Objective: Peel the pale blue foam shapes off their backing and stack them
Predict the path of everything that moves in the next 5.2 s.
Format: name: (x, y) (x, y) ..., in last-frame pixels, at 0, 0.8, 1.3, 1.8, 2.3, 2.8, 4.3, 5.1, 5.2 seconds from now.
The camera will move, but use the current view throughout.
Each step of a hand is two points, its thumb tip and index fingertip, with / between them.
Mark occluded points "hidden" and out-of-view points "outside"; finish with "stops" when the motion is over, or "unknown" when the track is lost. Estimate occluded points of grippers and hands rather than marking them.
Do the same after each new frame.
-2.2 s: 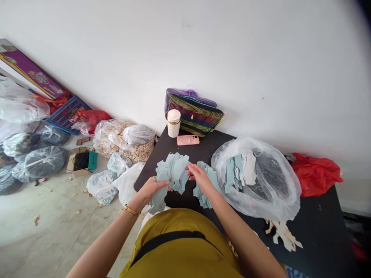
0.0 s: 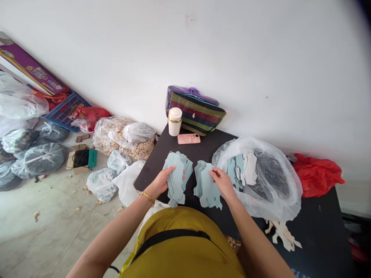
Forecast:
small bunch of pale blue foam shapes: (176, 180) (169, 181) (160, 185) (176, 189) (175, 185) (177, 187) (180, 184) (176, 183) (176, 185)
left hand: (177, 167)/(182, 168) (170, 167)/(172, 167) (163, 172)/(165, 171) (172, 167)/(178, 168) (173, 168)/(177, 167) (176, 167)/(180, 166) (179, 170)/(185, 167) (176, 167)/(178, 170) (176, 167)/(179, 170)
right hand: (210, 171)/(210, 170) (190, 167)/(191, 169) (183, 167)/(183, 166) (179, 178)/(179, 173) (180, 180)/(181, 171) (180, 180)/(177, 166) (203, 183)/(203, 180) (182, 167)/(181, 165) (182, 167)/(181, 164)

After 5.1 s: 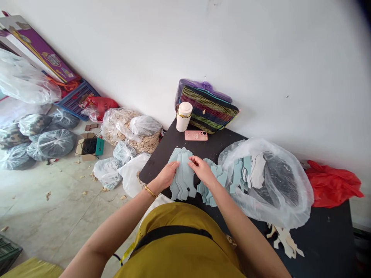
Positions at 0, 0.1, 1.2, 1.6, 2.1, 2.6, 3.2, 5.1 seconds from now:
thick bunch of white-backed pale blue foam shapes: (257, 171) (257, 171) (257, 171) (257, 171) (257, 171) (257, 171) (257, 171) (249, 170)
pale blue foam shape: hidden hidden (165, 170) (192, 165) hidden hidden hidden hidden
left hand: (183, 162)/(185, 165) (183, 162)/(186, 165) (157, 156)/(160, 153) (179, 162)/(178, 160) (184, 173)/(181, 176) (192, 170)/(189, 157) (189, 173)/(194, 160) unknown

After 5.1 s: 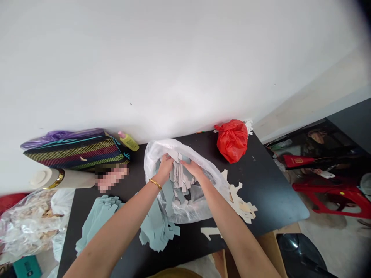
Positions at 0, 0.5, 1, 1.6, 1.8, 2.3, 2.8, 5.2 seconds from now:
thick bunch of white-backed pale blue foam shapes: (181, 173) (185, 171) (184, 172) (190, 186) (176, 205) (115, 250) outside outside

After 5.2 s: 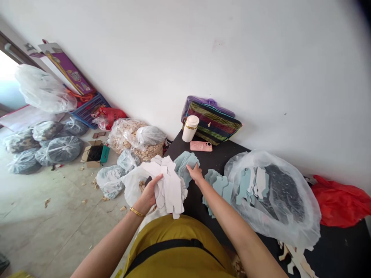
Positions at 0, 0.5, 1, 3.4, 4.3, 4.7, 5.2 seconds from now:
thick bunch of white-backed pale blue foam shapes: (167, 185) (175, 183) (185, 181) hidden (188, 193) (184, 182) (183, 178)
pale blue foam shape: hidden hidden hidden hidden (180, 168) (210, 164) (207, 175)
left hand: (164, 176)/(167, 175) (174, 173)/(180, 173) (183, 172)/(188, 172) unknown

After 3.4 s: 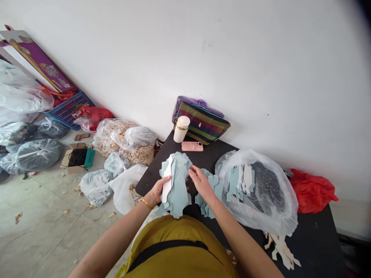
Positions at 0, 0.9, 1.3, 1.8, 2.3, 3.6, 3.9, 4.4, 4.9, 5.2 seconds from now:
thick bunch of white-backed pale blue foam shapes: hidden (181, 195) (177, 184) (175, 180) (156, 182) (160, 187) (160, 187) (163, 186) (158, 188) (158, 187)
pale blue foam shape: hidden (173, 171) (202, 165) (200, 177) hidden hidden hidden hidden hidden hidden
pale blue foam shape: hidden hidden hidden hidden (191, 184) (188, 188) (198, 193) hidden hidden hidden
pale blue foam shape: hidden hidden hidden hidden hidden hidden hidden hidden (192, 173) (183, 174)
right hand: (188, 172)/(189, 167) (190, 158)/(193, 161) (217, 178)/(220, 180) (210, 197)/(206, 197) (185, 190)/(185, 187) (193, 186)/(194, 180) (203, 192)/(203, 185) (204, 174)/(203, 170) (198, 162)/(196, 162) (190, 161)/(189, 161)

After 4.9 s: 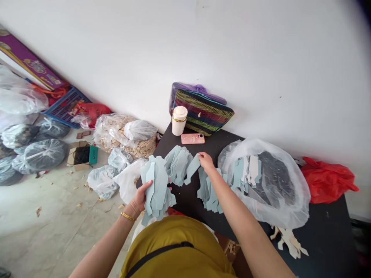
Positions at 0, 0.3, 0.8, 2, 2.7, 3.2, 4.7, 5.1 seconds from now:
thick bunch of white-backed pale blue foam shapes: (156, 188) (156, 186) (167, 182) (177, 184) (179, 184) (181, 190) (175, 179) (156, 175)
pale blue foam shape: (192, 168) (183, 170) hidden hidden hidden hidden hidden hidden
pale blue foam shape: hidden hidden hidden (184, 183) (222, 192) hidden hidden hidden
left hand: (154, 181)/(165, 180) (153, 181)/(164, 179) (170, 178)/(170, 168) (176, 176)/(181, 173) (181, 180)/(183, 173) (185, 182)/(189, 181) (173, 174)/(178, 169) (152, 171)/(155, 163)
right hand: (198, 156)/(197, 155) (190, 156)/(189, 156) (175, 173)/(176, 166) (183, 180)/(182, 175) (222, 180)/(225, 176) (196, 186)/(185, 183) (230, 192)/(229, 193) (193, 186)/(193, 185)

